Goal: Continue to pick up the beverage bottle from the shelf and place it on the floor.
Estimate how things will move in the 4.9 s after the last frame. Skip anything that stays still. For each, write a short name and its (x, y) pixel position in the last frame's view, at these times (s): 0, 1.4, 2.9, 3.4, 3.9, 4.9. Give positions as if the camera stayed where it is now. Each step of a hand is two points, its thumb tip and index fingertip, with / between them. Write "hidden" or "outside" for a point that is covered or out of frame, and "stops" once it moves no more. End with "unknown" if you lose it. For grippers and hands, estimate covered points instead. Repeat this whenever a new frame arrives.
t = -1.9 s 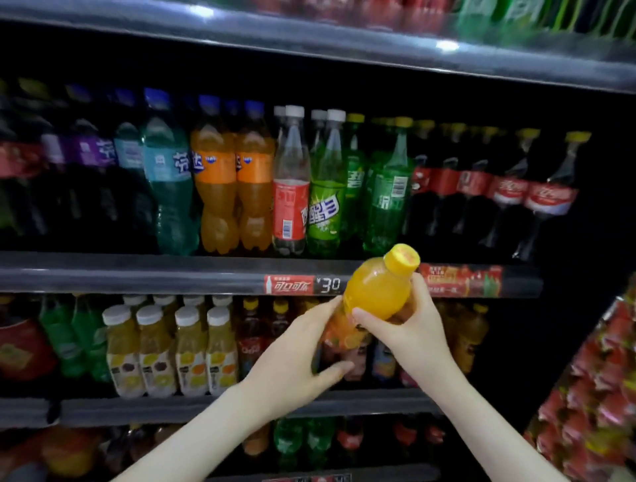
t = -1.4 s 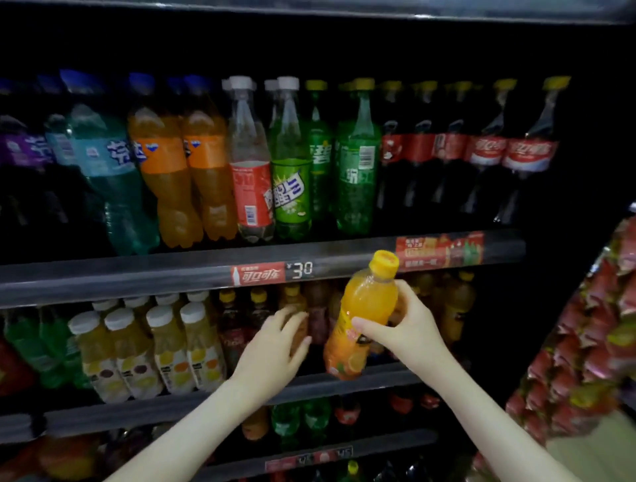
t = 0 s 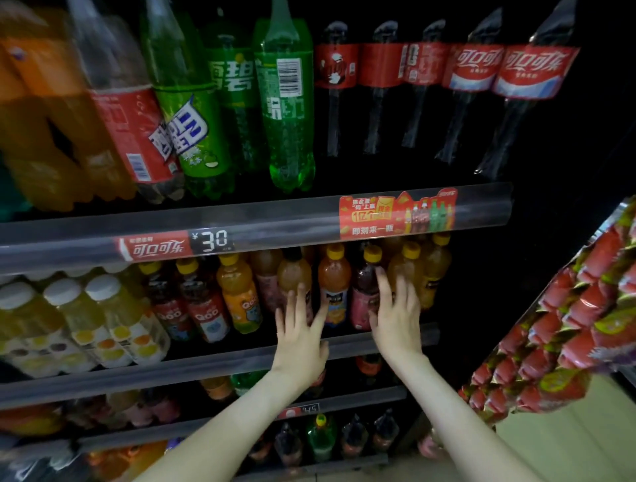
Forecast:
left hand: (325, 336)/(326, 291) outside outside outside outside unknown
right hand: (372, 322)/(382, 269) outside outside outside outside outside

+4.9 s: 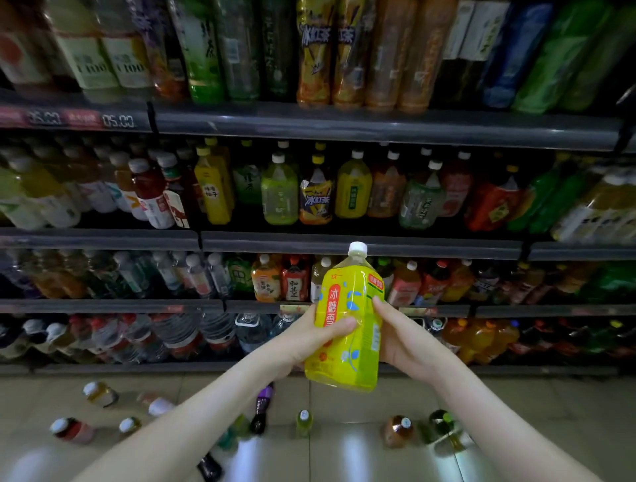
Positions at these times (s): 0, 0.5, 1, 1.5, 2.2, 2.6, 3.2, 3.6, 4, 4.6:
large yellow pear drink bottle: (347, 320) (370, 333) (424, 346) (500, 317) (455, 303) (459, 301) (429, 284) (408, 280) (406, 279) (416, 271)
large pink peach drink bottle: (404, 284) (404, 284) (404, 284) (404, 284) (409, 278) (407, 291) (381, 296) (370, 306) (376, 301) (414, 283)
left hand: (363, 323)/(350, 311) (367, 333)/(357, 307) (427, 357)/(412, 298) (472, 323)/(462, 307) (419, 277)/(407, 261) (415, 293)/(412, 289) (390, 280)/(380, 285) (376, 294)/(368, 297) (383, 290)/(373, 292) (431, 256)/(419, 256)
right hand: (368, 295)/(346, 299) (376, 318)/(360, 319) (424, 329)/(414, 325) (482, 307)/(508, 302) (440, 311)/(473, 301) (442, 311)/(478, 302) (414, 287)/(447, 285) (391, 286)/(421, 279) (399, 290)/(422, 273) (419, 301)/(416, 265)

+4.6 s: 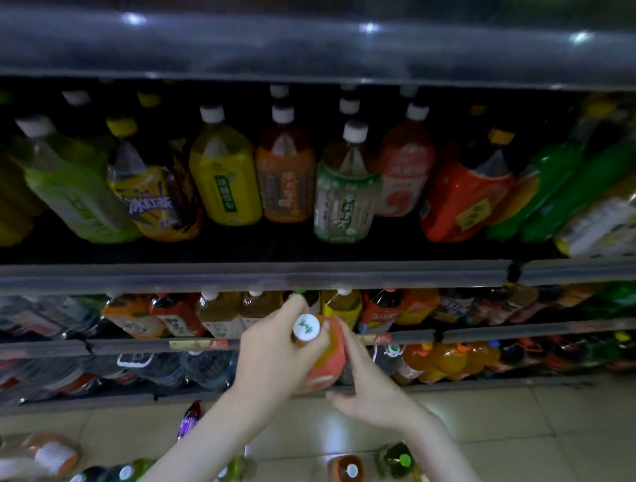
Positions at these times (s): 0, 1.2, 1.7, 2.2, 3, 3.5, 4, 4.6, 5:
large pink peach drink bottle: (318, 353) (435, 214) (413, 199) stops
large orange-labelled tea bottle: (347, 468) (347, 468) (347, 468) (347, 468) (347, 468) (344, 471) outside (343, 481) (237, 384)
left hand: (327, 327)/(302, 329) (308, 249)/(294, 195) (348, 224)/(329, 164) (352, 229)/(331, 173) (349, 346)/(350, 316) (295, 481)/(295, 459) outside/(313, 470) outside/(313, 457) outside/(170, 359)
right hand: (321, 391)/(326, 316) (408, 237)/(473, 203) (403, 210)/(439, 179) (421, 222)/(456, 177) (388, 347)/(392, 318) (341, 477)/(344, 462) outside outside/(364, 449) outside/(208, 345)

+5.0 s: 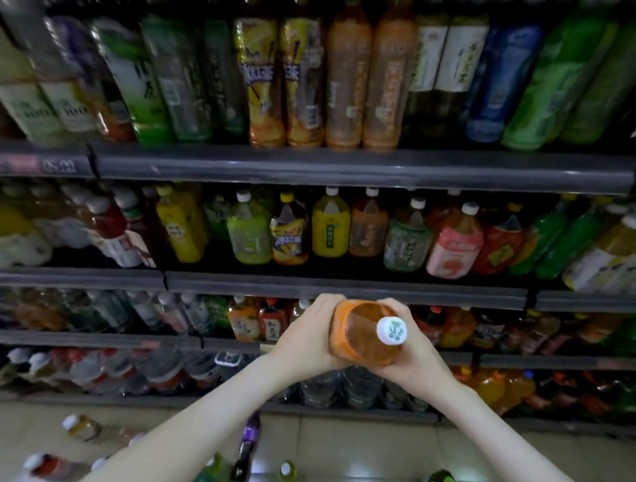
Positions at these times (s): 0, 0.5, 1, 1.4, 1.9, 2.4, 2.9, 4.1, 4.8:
large orange-labelled tea bottle: (366, 333) (353, 265) (370, 238) stops
large green tea bottle with green cap: (441, 477) (441, 477) (441, 477) (441, 477) (441, 477) (441, 477) (440, 480) outside (239, 322)
left hand: (366, 359)/(354, 304) (347, 286)/(346, 235) (373, 255)/(360, 228) (367, 250)/(349, 228) (405, 346)/(408, 311) (449, 432)/(445, 409) (422, 475)/(421, 456) outside/(417, 444) (240, 347)/(225, 294)
right hand: (355, 361)/(373, 297) (355, 285)/(369, 244) (370, 255)/(385, 221) (386, 288)/(396, 257) (448, 414)/(451, 394) (500, 481)/(500, 465) outside/(444, 472) outside/(435, 429) (237, 360)/(260, 294)

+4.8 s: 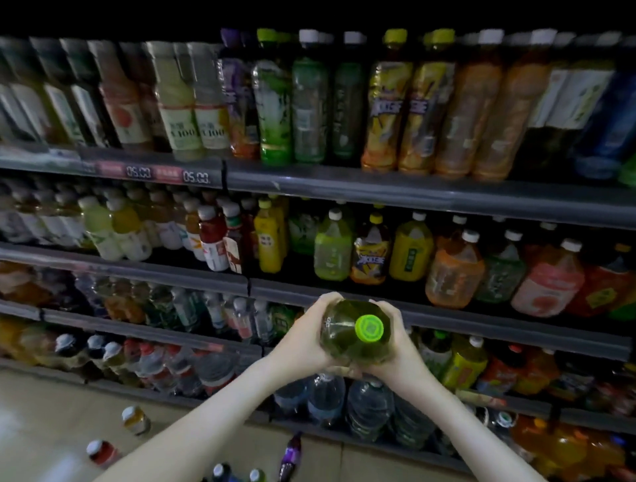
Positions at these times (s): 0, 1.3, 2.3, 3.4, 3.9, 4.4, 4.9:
large green tea bottle with green cap: (356, 333) (295, 243) stops
small lime-green drink bottle with white cap: outside outside outside outside (333, 342) (378, 250) (417, 203)
left hand: (365, 356)/(352, 304) (288, 260)/(282, 231) (301, 319)/(305, 300) outside/(303, 470) (337, 350)/(328, 319) (379, 259)/(380, 228) (336, 135)/(332, 101)
right hand: (349, 370)/(371, 308) (302, 249)/(312, 235) (320, 359)/(318, 326) outside/(318, 474) (326, 347)/(334, 316) (363, 245)/(372, 230) (417, 175)/(414, 183)

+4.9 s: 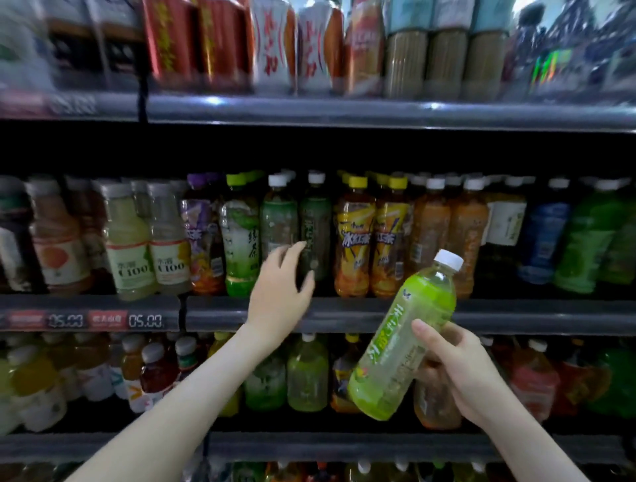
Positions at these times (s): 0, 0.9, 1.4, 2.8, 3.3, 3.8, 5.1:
small lime-green drink bottle with white cap: (404, 338) (428, 327) (600, 335) outside hidden hidden outside
small amber tea bottle with white label: outside outside outside outside outside outside (596, 417)
left hand: (312, 272)/(304, 240) (295, 267)/(285, 224) (467, 294)/(469, 257) (617, 277)/(586, 245) outside outside outside/(613, 375)
right hand: (408, 323)/(400, 321) (416, 314)/(420, 310) (554, 326)/(556, 326) (617, 282)/(635, 251) outside outside (618, 420)/(595, 369)

